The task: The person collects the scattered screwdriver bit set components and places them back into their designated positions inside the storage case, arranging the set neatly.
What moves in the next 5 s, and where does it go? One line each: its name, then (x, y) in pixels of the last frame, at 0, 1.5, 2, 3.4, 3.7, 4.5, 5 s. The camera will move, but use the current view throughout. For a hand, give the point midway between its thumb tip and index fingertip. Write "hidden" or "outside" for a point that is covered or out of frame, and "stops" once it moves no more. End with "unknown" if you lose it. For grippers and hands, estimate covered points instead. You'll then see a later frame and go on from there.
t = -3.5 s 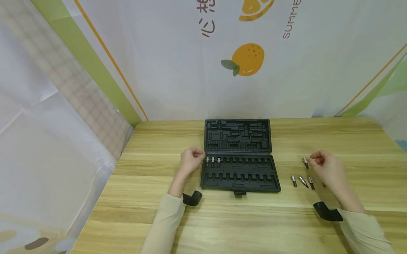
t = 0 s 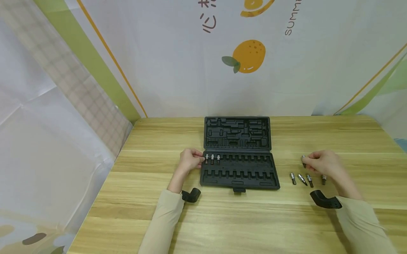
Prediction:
small silver socket bit: (304, 162) (259, 154) (244, 155) hidden hidden (224, 157) (224, 157)
right hand: (301, 164) (257, 155) (243, 156) (221, 157) stops

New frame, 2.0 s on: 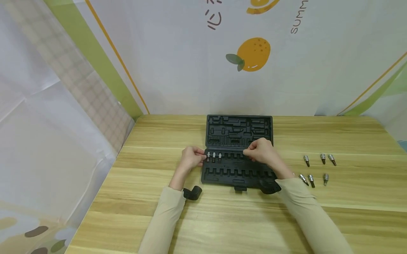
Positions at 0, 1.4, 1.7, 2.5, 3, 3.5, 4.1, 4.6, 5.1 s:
small silver socket bit: (245, 154) hidden hidden (226, 156) stops
right hand: (245, 155) (222, 156) (222, 155) (225, 156) (224, 155) (231, 151) (241, 150) (249, 150) (259, 149)

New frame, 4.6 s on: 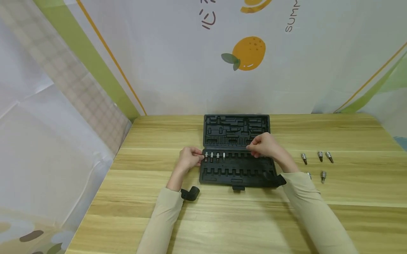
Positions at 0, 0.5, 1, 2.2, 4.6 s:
silver socket bit with gray tip: (323, 176) (323, 176) (323, 176) (323, 176) (314, 173)
right hand: (247, 149) (257, 148) (268, 149) (305, 161) (311, 172)

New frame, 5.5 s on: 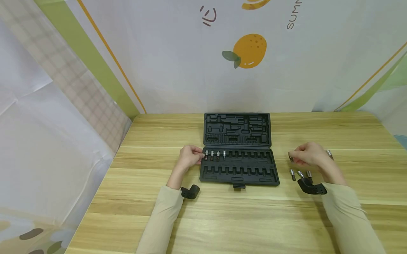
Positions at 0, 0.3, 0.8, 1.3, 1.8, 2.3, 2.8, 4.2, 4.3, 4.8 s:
silver socket bit with gray tip: (291, 157) (284, 155) (274, 154) (262, 153) (253, 153) (246, 152) (239, 152) (230, 154) stops
right hand: (288, 157) (282, 155) (271, 153) (259, 152) (250, 151) (242, 150) (235, 150) (229, 155) stops

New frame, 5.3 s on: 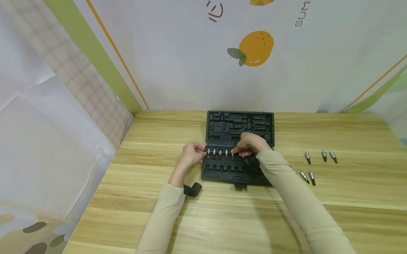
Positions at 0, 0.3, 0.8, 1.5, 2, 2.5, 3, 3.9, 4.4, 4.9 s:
right hand: (232, 152) (232, 149) (233, 147) (232, 151) (234, 150) (244, 149) (254, 148) (276, 149) (287, 154) (297, 160)

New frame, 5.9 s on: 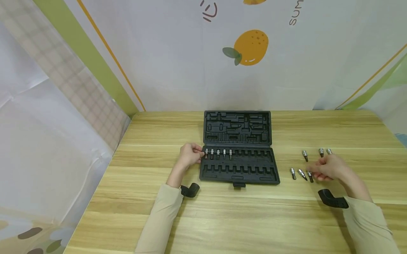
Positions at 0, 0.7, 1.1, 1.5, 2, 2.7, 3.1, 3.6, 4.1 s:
silver socket bit with black tip: (310, 176) (311, 177) (308, 173) (298, 167) (286, 160) (273, 155) (265, 153) (256, 153) (246, 154)
right hand: (307, 173) (308, 176) (305, 171) (295, 165) (283, 158) (269, 153) (262, 152) (253, 151) (244, 152)

